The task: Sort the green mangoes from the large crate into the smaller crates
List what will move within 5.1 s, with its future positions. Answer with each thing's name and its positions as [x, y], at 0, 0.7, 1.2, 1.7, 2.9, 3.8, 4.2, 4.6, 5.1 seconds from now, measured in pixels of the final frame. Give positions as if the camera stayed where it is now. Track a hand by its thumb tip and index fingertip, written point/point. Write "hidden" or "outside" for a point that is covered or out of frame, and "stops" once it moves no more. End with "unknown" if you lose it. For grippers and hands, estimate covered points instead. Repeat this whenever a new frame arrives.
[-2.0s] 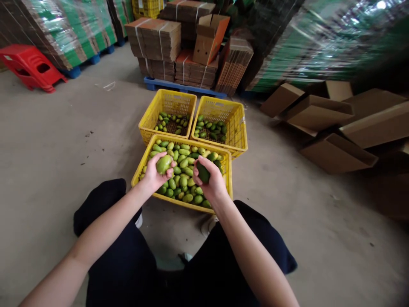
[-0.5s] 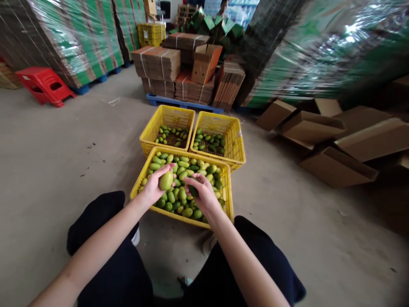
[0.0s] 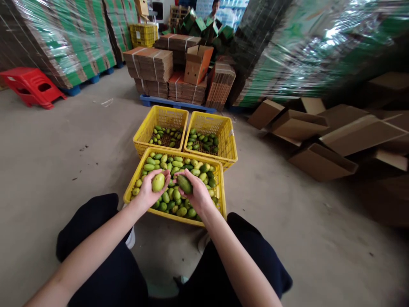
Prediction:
yellow-green mango: [158, 182] [161, 187] [196, 169] [187, 178] [191, 170] [186, 166] [185, 163] [205, 174] [216, 188]
dark green mango: [184, 183] [176, 176] [171, 172] [173, 176] [163, 168] [166, 163] [165, 161] [176, 200] hidden
left hand: [163, 172]/[165, 169] [163, 173]/[175, 169] [171, 168]/[170, 163] [180, 182]/[175, 171] [165, 159]/[168, 157] [161, 152]/[165, 144] [163, 153]/[168, 142] [185, 193]/[187, 198] [177, 193]/[175, 191]
right hand: [183, 168]/[177, 175] [153, 193]/[161, 178] [186, 171]/[191, 166] [183, 182]/[182, 171] [193, 159]/[193, 158] [193, 156]/[190, 151] [190, 157]/[186, 148] [207, 168]/[205, 159] [217, 181]/[216, 173]

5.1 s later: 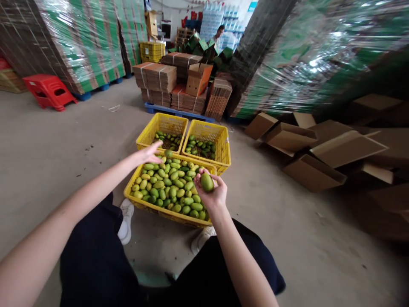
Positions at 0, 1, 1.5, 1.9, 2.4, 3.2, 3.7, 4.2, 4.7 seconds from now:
yellow-green mango: [206, 182] [197, 135] hidden hidden hidden hidden hidden hidden hidden
round green mango: hidden hidden hidden hidden hidden [184, 183] [207, 171] [205, 172] [194, 159]
pale green oblong mango: hidden hidden hidden hidden hidden hidden hidden [181, 193] [175, 157]
left hand: [173, 186]/[171, 186] [155, 187]/[155, 182] [148, 182]/[148, 178] [154, 184]/[153, 180] [164, 179]/[162, 176] [157, 186]/[156, 183] [176, 208]/[178, 208] [179, 194]/[180, 190] [173, 151]/[179, 154]
right hand: [208, 176]/[207, 169] [208, 154]/[208, 156] [195, 198]/[181, 190] unknown

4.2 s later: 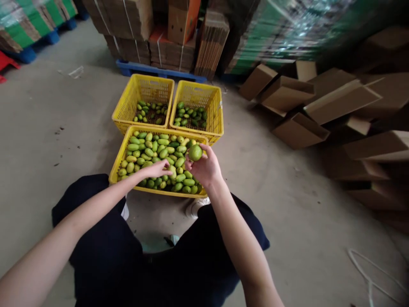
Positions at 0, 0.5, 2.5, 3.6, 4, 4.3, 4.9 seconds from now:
round green mango: [195, 153] [179, 141] hidden [164, 140] [158, 136] [159, 136] [154, 144]
pale green oblong mango: [172, 172] [158, 138] [161, 144] [179, 134] [171, 138] [174, 137] [167, 148]
left hand: [170, 174]/[171, 170] [154, 132]/[163, 133] [152, 138]/[163, 138] [168, 152]/[160, 133] [162, 145]/[157, 128] [163, 145]/[158, 130] [156, 129]/[156, 148]
right hand: [199, 141]/[193, 151] [178, 136]/[180, 144] [155, 142]/[155, 142] [179, 126]/[170, 135] [165, 142]/[171, 133] [167, 144]/[172, 130] [165, 135]/[169, 143]

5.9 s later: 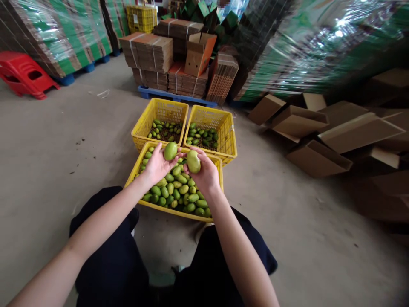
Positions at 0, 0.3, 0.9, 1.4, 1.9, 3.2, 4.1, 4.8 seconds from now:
round green mango: [170, 151] [170, 155] [167, 161] [168, 164] [159, 161] [173, 163] [175, 159] [178, 157]
pale green oblong mango: [193, 161] [198, 165] [194, 169] [199, 168] [197, 166] [190, 163] [189, 164] [194, 158]
left hand: [168, 144]/[175, 146] [173, 141]/[177, 152] [174, 150]/[172, 154] [174, 152]/[175, 151] [158, 152]/[165, 150] [174, 157]/[178, 159] [177, 168]/[185, 148] [184, 165]/[184, 150]
right hand: [196, 154]/[192, 149] [196, 151]/[196, 157] [189, 154]/[193, 159] [194, 154]/[196, 158] [196, 154]/[193, 157] [193, 152]/[182, 162] [177, 177]/[183, 150] [184, 164]/[196, 152]

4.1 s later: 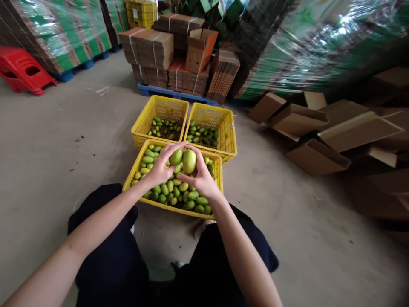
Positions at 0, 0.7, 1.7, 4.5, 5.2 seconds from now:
round green mango: [176, 156] [179, 154] [177, 146] hidden hidden
pale green oblong mango: [189, 161] [195, 155] [198, 152] hidden hidden
left hand: [177, 165]/[186, 145] [184, 162]/[184, 147] [174, 139]/[177, 129] [145, 184]/[145, 181] [153, 184]/[161, 181]
right hand: [177, 174]/[183, 147] [184, 161]/[197, 149] [207, 143]/[203, 138] unknown

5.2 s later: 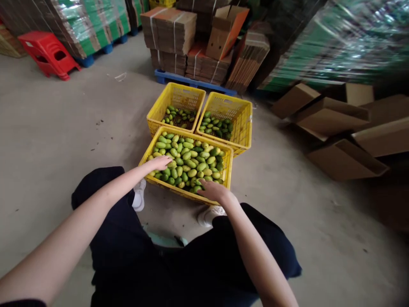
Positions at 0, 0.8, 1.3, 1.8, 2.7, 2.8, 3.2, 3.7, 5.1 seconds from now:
plump green mango: hidden hidden hidden [192, 143] [193, 143] [193, 146] [194, 149] [188, 154] [177, 142]
plump yellow-green mango: hidden hidden hidden [203, 159] [207, 149] [206, 151] [206, 153] [203, 156] [200, 154]
left hand: [165, 168]/[172, 166] [192, 155]/[194, 160] [185, 165]/[184, 161] [192, 150]/[192, 139] [190, 147]/[198, 137] [188, 148]/[198, 142] [190, 152]/[198, 146] [191, 142]/[188, 158] [181, 131]/[184, 136]
right hand: [198, 190]/[197, 185] [198, 159]/[200, 153] [200, 189]/[199, 188] [198, 153]/[197, 161] [210, 155]/[210, 139] [209, 157]/[207, 141] [208, 159]/[205, 142] [204, 143]/[198, 163] [203, 142]/[204, 148]

